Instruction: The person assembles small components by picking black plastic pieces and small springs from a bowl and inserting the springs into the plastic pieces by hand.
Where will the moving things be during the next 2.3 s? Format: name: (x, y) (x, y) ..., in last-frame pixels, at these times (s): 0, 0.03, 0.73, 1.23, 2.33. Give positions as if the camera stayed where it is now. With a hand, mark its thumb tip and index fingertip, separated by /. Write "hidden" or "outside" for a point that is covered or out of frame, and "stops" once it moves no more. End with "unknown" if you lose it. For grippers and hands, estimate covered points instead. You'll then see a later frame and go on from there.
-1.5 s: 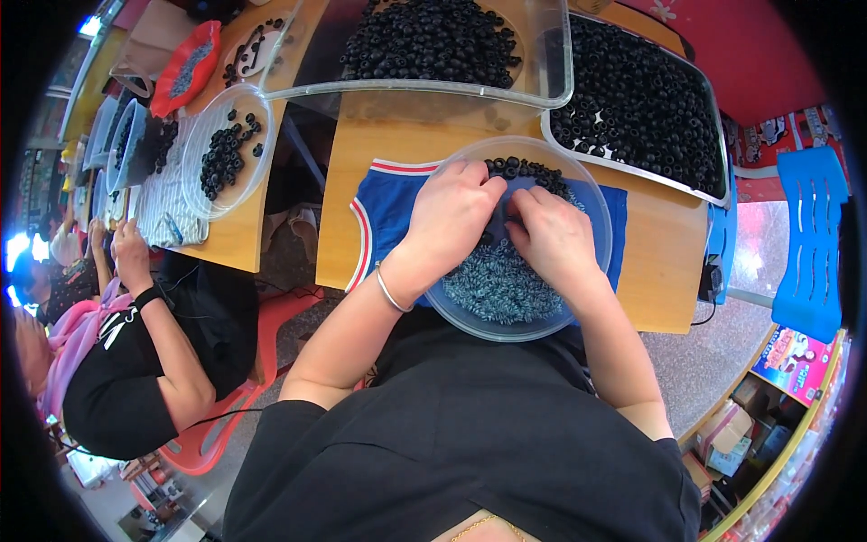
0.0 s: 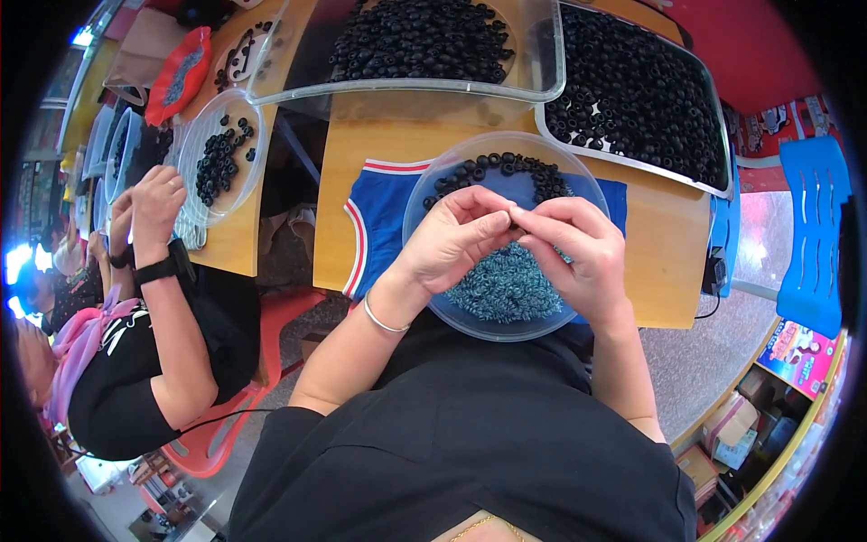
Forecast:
black round plastic piece: (514, 218) (514, 218) (497, 210) (505, 218) (516, 225)
small black plastic cap: hidden hidden hidden (538, 201) (525, 230)
left hand: (503, 214)/(509, 203) (503, 212)/(508, 201) (488, 202)/(499, 193) (493, 210)/(506, 198) (504, 217)/(516, 205)
right hand: (536, 228)/(528, 208) (540, 226)/(534, 203) (547, 203)/(544, 192) (547, 200)/(542, 190) (531, 231)/(535, 218)

